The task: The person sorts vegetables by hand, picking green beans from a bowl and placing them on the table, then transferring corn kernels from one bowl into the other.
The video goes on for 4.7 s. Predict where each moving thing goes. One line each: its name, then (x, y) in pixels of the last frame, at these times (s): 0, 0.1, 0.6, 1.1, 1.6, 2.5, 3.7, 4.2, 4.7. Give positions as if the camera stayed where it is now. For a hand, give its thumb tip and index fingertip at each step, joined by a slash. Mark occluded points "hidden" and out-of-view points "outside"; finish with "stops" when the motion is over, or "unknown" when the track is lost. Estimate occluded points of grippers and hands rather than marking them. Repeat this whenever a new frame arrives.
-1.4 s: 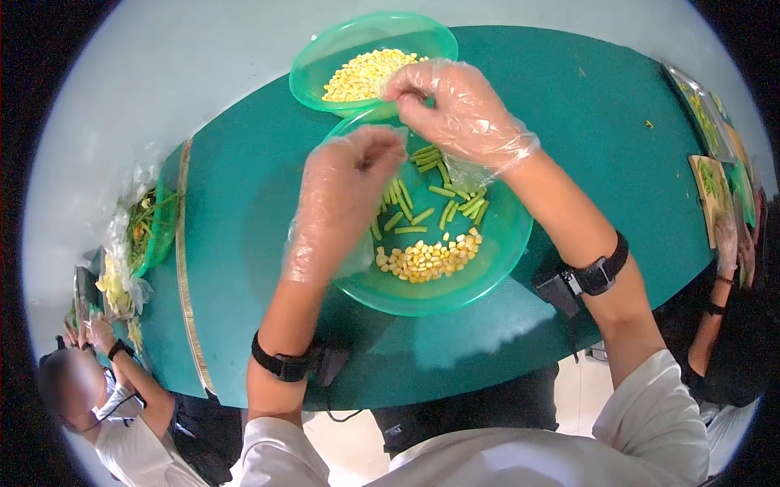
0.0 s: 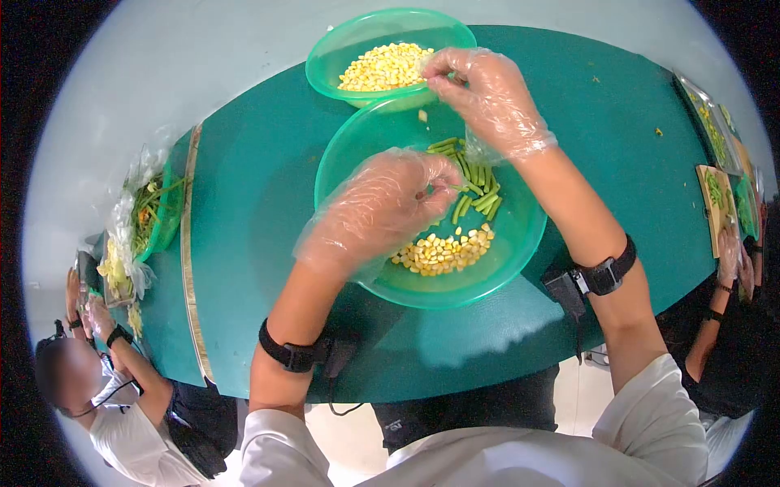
pale yellow corn kernel: (423, 116) (417, 148) hidden hidden hidden hidden hidden hidden hidden
left hand: (449, 193)/(448, 184) (448, 195)/(445, 186) (400, 174)/(411, 162) (396, 192)/(421, 173) (400, 191)/(429, 178) (424, 209)/(428, 203) (393, 109)/(387, 109) (425, 143)/(424, 142) (455, 214)/(461, 204)
right hand: (433, 82)/(430, 71) (431, 82)/(430, 73) (432, 85)/(432, 79) (431, 85)/(430, 79) (431, 86)/(432, 83) (427, 85)/(427, 74) (410, 105)/(408, 92) (432, 83)/(425, 68) (432, 87)/(424, 68)

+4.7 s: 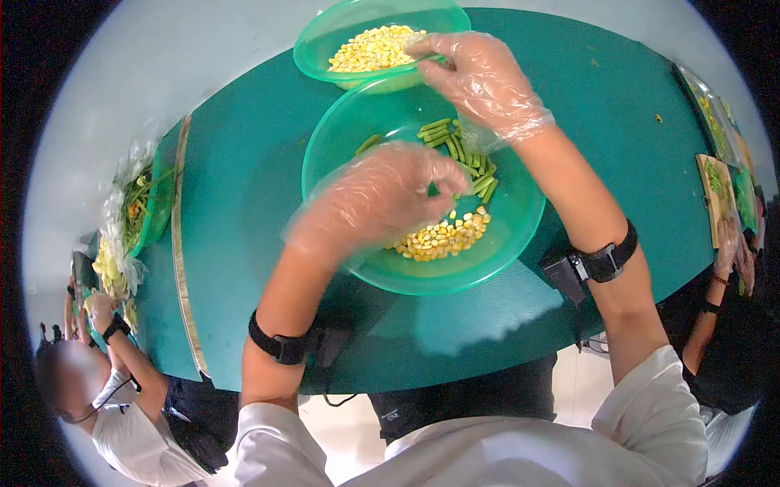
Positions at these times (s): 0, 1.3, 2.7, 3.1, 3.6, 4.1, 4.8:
left hand: (449, 196)/(455, 186) (442, 221)/(433, 219) (462, 188)/(457, 176) (454, 242)/(468, 223) (453, 242)/(460, 233) (461, 238)/(464, 229) (462, 207)/(460, 201)

